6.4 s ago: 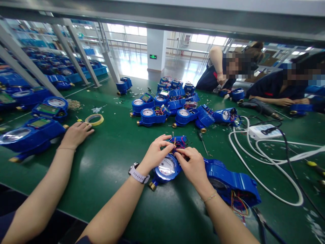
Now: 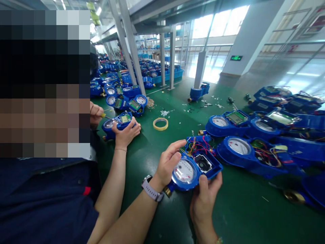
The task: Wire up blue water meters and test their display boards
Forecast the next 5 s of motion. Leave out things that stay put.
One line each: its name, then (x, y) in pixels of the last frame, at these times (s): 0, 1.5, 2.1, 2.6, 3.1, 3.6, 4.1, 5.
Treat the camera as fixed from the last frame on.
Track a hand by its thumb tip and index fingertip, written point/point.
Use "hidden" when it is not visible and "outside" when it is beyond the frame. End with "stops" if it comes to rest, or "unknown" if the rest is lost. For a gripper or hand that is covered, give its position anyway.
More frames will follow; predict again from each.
left hand: (180, 152)/(187, 143) (178, 144)/(190, 143) (180, 143)/(189, 143) unknown

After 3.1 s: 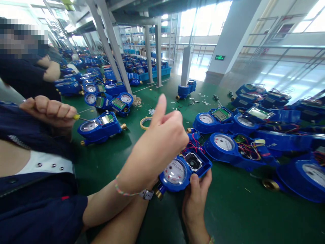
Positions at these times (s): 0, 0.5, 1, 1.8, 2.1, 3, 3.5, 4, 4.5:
left hand: (187, 109)/(171, 142) (155, 120)/(162, 120) (168, 127)/(169, 128) (167, 147)/(176, 145) (169, 146)/(176, 142) unknown

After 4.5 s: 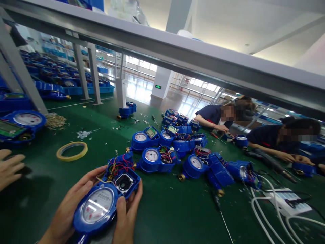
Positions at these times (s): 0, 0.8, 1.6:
right hand: (125, 195)/(139, 180) (163, 161)/(173, 158) (163, 156)/(172, 154)

